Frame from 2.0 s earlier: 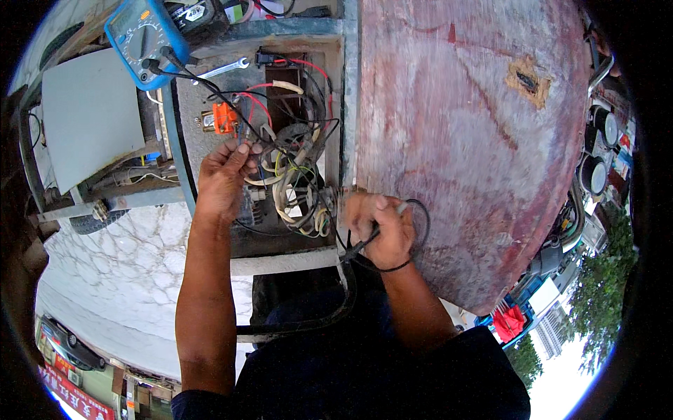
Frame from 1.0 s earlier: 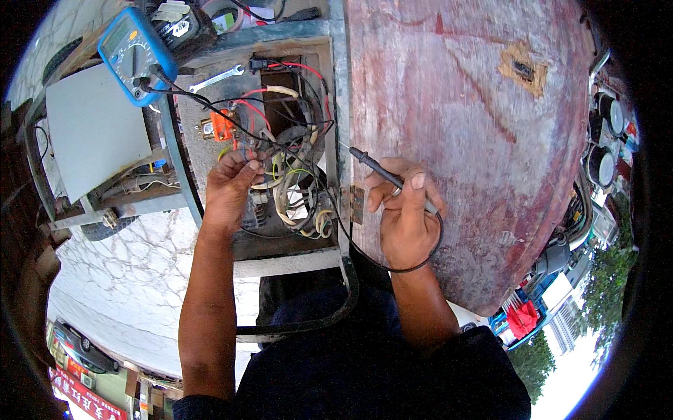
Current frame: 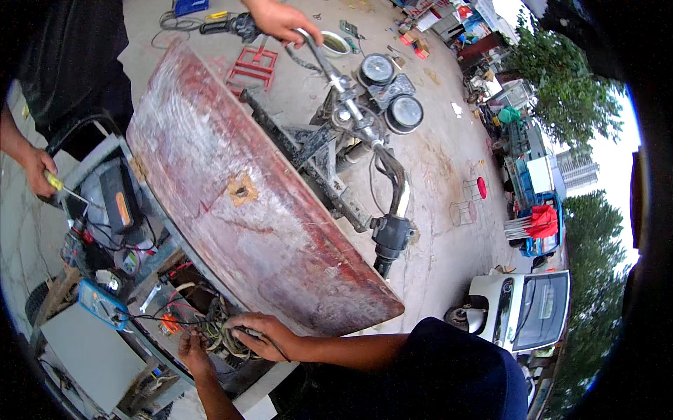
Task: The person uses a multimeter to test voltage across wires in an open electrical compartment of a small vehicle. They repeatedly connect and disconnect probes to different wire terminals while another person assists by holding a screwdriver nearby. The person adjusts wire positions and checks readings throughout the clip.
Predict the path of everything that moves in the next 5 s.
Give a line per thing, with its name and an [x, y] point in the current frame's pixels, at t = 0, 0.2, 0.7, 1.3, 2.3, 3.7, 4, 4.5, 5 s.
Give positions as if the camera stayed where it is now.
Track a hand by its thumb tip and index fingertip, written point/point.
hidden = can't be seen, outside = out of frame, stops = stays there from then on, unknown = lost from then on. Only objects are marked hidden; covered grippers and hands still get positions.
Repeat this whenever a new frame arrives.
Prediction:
black multimeter probe: [250, 332] [253, 341] [288, 336] [369, 355] [391, 330] [391, 284] [394, 284] [393, 285] [400, 285]
bundle of wires with connector: [197, 334] [195, 333] [195, 335] [200, 325] [191, 318] [191, 318] stops
left hand: [192, 333]/[194, 333] [190, 332]/[192, 331] [192, 329]/[193, 325] [195, 320]/[196, 316] [184, 311]/[185, 312] [188, 311]/[191, 311] [190, 310]/[192, 311] [191, 307]/[195, 311] [194, 307]/[197, 309]
right hand: [238, 333]/[230, 325] [242, 341]/[231, 332] [289, 341]/[280, 326] [363, 361]/[357, 351] [376, 346]/[381, 336] [376, 287]/[381, 280] [378, 287]/[383, 280] [378, 287]/[383, 282] [385, 284]/[387, 279]

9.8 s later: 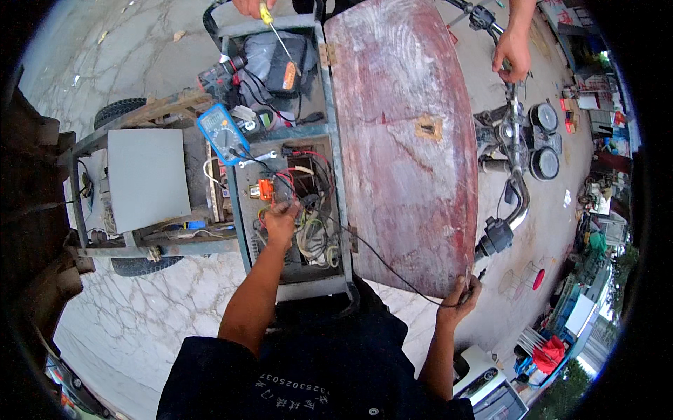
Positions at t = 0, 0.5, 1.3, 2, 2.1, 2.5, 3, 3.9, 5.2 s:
black multimeter probe: [474, 286] [481, 301] [373, 242] [525, 166] [527, 169] [528, 168] [542, 176] [361, 240] [293, 210]
bundle of wires with connector: [289, 206] [286, 204] [279, 203] [281, 195] [286, 194] [282, 200] [284, 203] [290, 201] [279, 205]
left hand: [298, 203]/[299, 210] [291, 200]/[294, 200] [289, 197]/[288, 201] [285, 195]/[285, 196] [292, 196]/[291, 198] [290, 199]/[293, 202] [290, 199]/[294, 198] [294, 200]/[296, 197] [277, 202]/[274, 197]
right hand: [464, 280]/[466, 277] [471, 294]/[479, 284] [369, 238]/[368, 230] [522, 164]/[523, 159] [526, 166]/[527, 160] [531, 162]/[530, 159] [550, 167]/[541, 165] [357, 217]/[347, 220] [287, 214]/[287, 205]

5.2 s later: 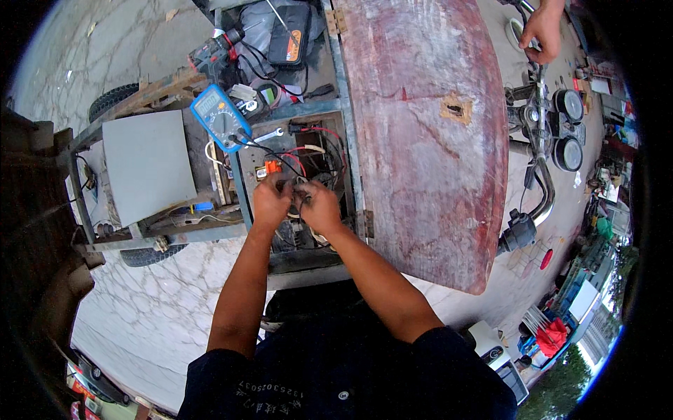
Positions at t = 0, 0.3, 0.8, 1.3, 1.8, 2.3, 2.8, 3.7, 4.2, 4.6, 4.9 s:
black multimeter probe: [305, 192] [308, 192] [308, 192] [313, 192] [313, 191] [312, 191] [312, 189] [321, 188] stops
bundle of wires with connector: [289, 187] [292, 187] [297, 187] [299, 184] [301, 183] stops
left hand: [287, 184]/[284, 179] [292, 182]/[294, 184] [299, 180]/[299, 182] [298, 175]/[303, 177] stops
right hand: [299, 197]/[298, 188] [302, 193]/[304, 187] [304, 195]/[307, 193] [306, 193]/[309, 191] [304, 194]/[309, 192] [302, 193]/[308, 191] [304, 192]/[309, 188] [313, 188]/[315, 186] [318, 190]/[317, 181] [315, 185]/[317, 182] [313, 184]/[316, 186]

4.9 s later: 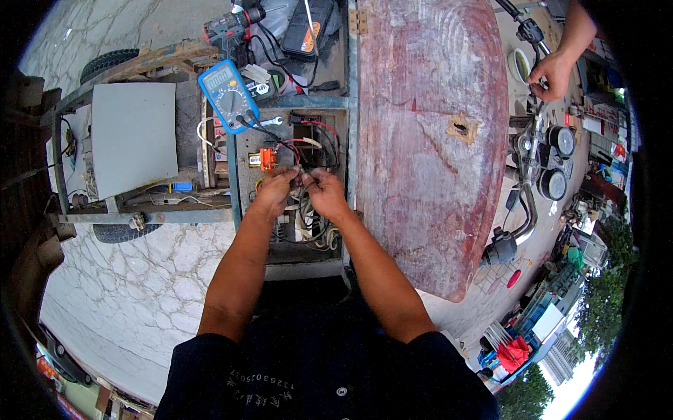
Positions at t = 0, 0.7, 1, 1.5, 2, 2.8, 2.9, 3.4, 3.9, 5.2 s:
black multimeter probe: [312, 180] [309, 179] [311, 178] [320, 177] [318, 177] [315, 177] [315, 177] [314, 188] [390, 265] [386, 271]
left hand: [295, 168]/[297, 168] [298, 168]/[300, 171] [298, 168]/[302, 169] [301, 168]/[306, 171] [304, 165]/[307, 169] [305, 167]/[307, 171] [305, 167]/[307, 171] [302, 166]/[304, 170] [309, 171]/[309, 170] [305, 173]/[304, 168]
right hand: [306, 177]/[308, 180] [301, 183]/[304, 182] [304, 184]/[304, 179] [312, 175]/[311, 175] [310, 181]/[308, 176] [311, 178]/[311, 174] [311, 178]/[310, 174] [306, 195]/[307, 197] [372, 274]/[373, 271] [389, 254]/[371, 258]

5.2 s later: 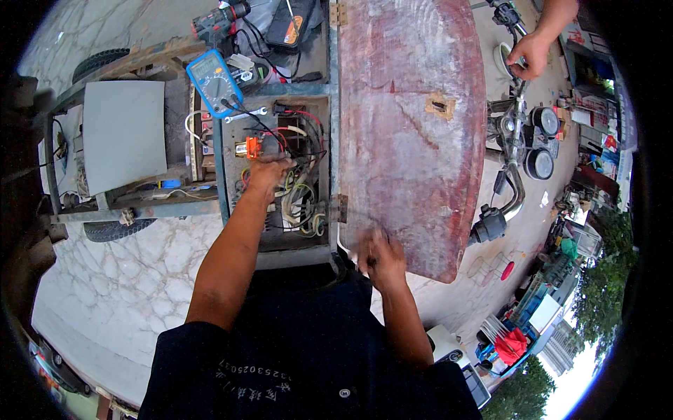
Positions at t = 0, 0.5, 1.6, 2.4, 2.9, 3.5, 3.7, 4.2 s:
black multimeter probe: [372, 252] [298, 171] [297, 161] [296, 157] [294, 151] [291, 166] stops
right hand: [374, 235]/[356, 240] [297, 166]/[291, 166] [289, 163]/[288, 165] [290, 158]/[293, 155] [288, 151]/[290, 146] [293, 153]/[292, 157] stops

